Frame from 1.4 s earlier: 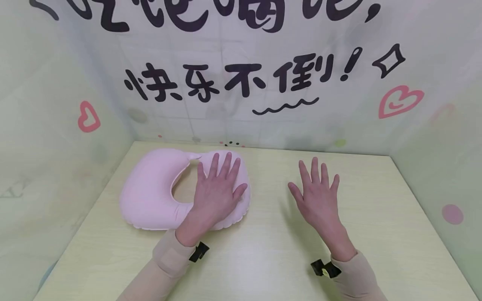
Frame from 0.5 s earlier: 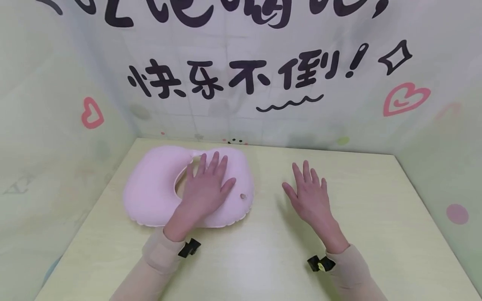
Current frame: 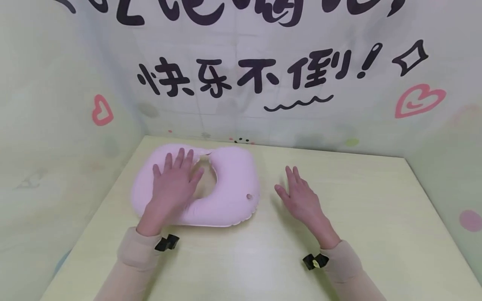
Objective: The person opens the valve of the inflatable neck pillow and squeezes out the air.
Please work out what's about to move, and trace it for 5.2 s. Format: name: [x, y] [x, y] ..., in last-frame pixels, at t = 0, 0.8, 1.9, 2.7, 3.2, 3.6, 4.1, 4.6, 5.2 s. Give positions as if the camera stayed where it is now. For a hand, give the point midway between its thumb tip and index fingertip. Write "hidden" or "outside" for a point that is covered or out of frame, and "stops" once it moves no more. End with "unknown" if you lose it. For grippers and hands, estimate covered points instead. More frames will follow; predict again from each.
pink inflatable neck pillow: [196, 201] [196, 201] [201, 201] [231, 205] [242, 206] [253, 208] [264, 210] [268, 211] [268, 209]
left hand: [191, 160] [157, 161] [157, 160] [183, 163] [194, 164] [204, 165] [214, 167] [215, 166] [234, 172]
right hand: [276, 176] [256, 172] [250, 177] [279, 181] [291, 182] [302, 182] [314, 184] [324, 184] [319, 206]

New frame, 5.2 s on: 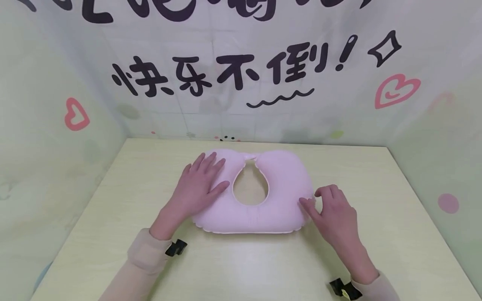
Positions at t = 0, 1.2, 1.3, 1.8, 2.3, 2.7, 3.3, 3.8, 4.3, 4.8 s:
right hand: [303, 200] [303, 199] [303, 197] [303, 195] [304, 196] [303, 195] [304, 198] [307, 194] [303, 174] [287, 145]

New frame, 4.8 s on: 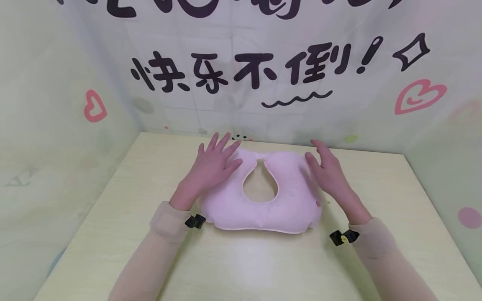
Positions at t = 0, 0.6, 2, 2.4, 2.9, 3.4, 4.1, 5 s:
left hand: [233, 151] [240, 153] [238, 160] [235, 156] [235, 159] [241, 169] [240, 174] [244, 156]
right hand: [302, 147] [269, 152] [270, 164] [275, 159] [278, 159] [268, 172] [267, 177] [270, 164]

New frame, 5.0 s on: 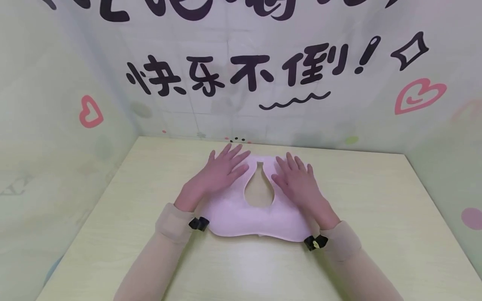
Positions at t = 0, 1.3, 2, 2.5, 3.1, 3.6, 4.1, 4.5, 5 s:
left hand: [242, 159] [248, 164] [245, 161] [241, 160] [244, 170] [243, 172] [242, 173] [234, 166] [238, 181]
right hand: [269, 167] [260, 165] [264, 161] [263, 163] [264, 173] [264, 178] [263, 178] [266, 176] [269, 187]

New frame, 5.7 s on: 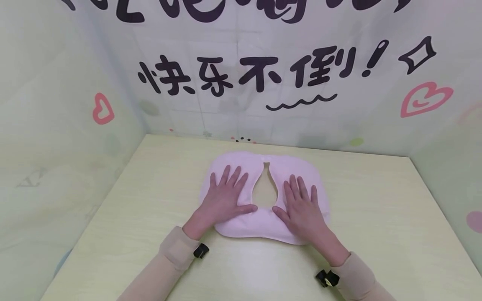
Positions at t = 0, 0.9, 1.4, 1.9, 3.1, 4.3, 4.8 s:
right hand: [274, 195] [273, 194] [275, 173] unknown

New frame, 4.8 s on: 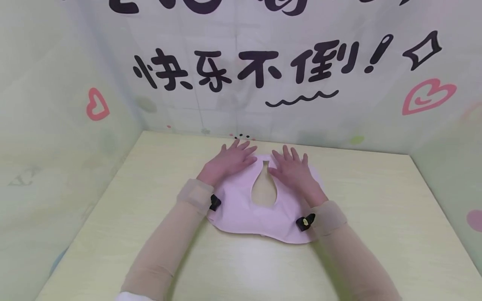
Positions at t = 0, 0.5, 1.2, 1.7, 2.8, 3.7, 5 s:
left hand: [250, 153] [250, 159] [251, 155] [249, 170] [246, 171] unknown
right hand: [265, 159] [265, 164] [267, 163] [269, 175] [270, 177] unknown

